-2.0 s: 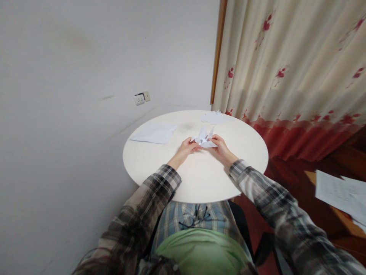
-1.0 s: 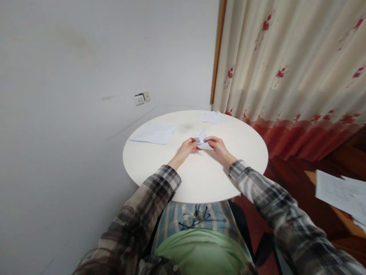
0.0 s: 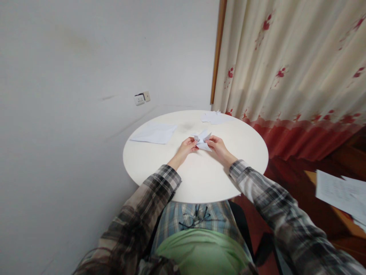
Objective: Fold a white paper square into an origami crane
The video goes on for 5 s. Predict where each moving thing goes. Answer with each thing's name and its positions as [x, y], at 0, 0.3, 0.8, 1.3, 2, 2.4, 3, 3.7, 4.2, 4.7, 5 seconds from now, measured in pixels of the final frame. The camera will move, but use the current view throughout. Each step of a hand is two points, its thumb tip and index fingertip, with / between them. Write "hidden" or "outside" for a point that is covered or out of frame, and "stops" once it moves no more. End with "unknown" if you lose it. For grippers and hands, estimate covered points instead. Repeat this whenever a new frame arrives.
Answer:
white origami crane: [202, 142] [201, 142] [201, 142] [202, 141] [203, 141] [203, 143] [201, 143] [204, 141] [240, 132] [242, 133] [243, 134]
left hand: [198, 142]/[197, 142] [197, 141]/[196, 141] [197, 142]/[195, 139] [196, 141]/[195, 139] [197, 142]/[196, 141] [197, 145]/[196, 146] [197, 146]/[194, 148] [195, 146]/[193, 141] [177, 142]/[179, 139] [172, 143]/[173, 139] [175, 145]/[164, 138]
right hand: [206, 142]/[207, 141] [206, 142]/[209, 140] [206, 141]/[209, 140] [207, 140]/[208, 137] [207, 140]/[210, 139] [208, 145]/[208, 142] [207, 144]/[208, 144] [210, 139]/[211, 140] [245, 132]/[244, 133] [247, 133]/[247, 134] [248, 134]/[249, 133]

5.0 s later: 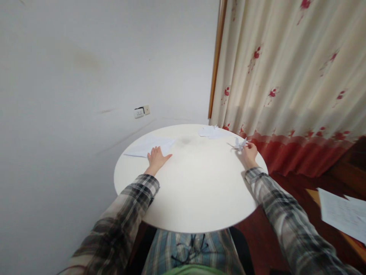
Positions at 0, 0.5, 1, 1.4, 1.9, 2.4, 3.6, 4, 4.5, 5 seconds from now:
white paper sheet: [150, 147] [150, 147] [149, 147] [151, 145] [188, 156] [194, 164] [198, 164] [202, 165] stops
left hand: [171, 155]/[161, 147] [166, 152]/[161, 152] [162, 152]/[162, 154] [161, 148]/[160, 149] [204, 171]/[202, 173] [207, 169]/[208, 162] [199, 162]/[201, 158] [198, 160]/[196, 154] [194, 157]/[187, 151] [189, 155]/[182, 149]
right hand: [244, 145]/[245, 145] [246, 146]/[246, 144] [211, 158]/[207, 153] [210, 157]/[206, 154] [219, 146]/[218, 147] [212, 155]/[210, 151] [194, 156]/[192, 151] [197, 163]/[197, 154] [207, 157]/[210, 150] unknown

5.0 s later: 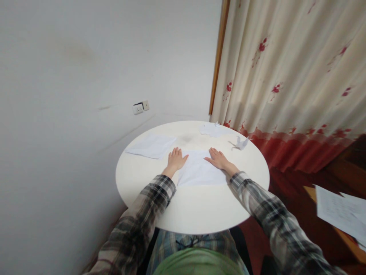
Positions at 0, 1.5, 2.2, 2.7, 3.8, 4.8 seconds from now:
left hand: [187, 155]/[180, 149] [198, 161]/[195, 154] [194, 158]/[189, 152] [192, 157]/[185, 151] [181, 154]/[180, 151] [181, 153]/[181, 153]

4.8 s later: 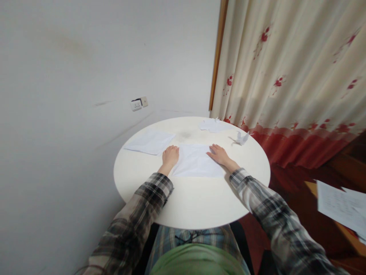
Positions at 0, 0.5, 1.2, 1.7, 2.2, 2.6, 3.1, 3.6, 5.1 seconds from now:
white paper sheet: [197, 160] [198, 160] [198, 160] [195, 155] [198, 152] [200, 136] [198, 156] [199, 147] [207, 161]
left hand: [178, 149]/[178, 149] [183, 150]/[180, 145] [186, 155]/[183, 143] [182, 147]/[171, 138] unknown

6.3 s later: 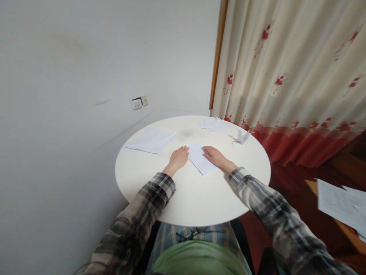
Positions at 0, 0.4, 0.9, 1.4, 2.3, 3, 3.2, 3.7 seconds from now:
left hand: [188, 153]/[189, 149] [185, 149]/[183, 152] [199, 160]/[200, 152] [203, 162]/[197, 151] [199, 160]/[192, 150] unknown
right hand: [203, 154]/[202, 148] [206, 153]/[204, 149] [201, 155]/[196, 154] [201, 155]/[197, 153] [199, 158]/[200, 150] [205, 153]/[206, 149] [210, 150]/[214, 146] [212, 149]/[213, 145]

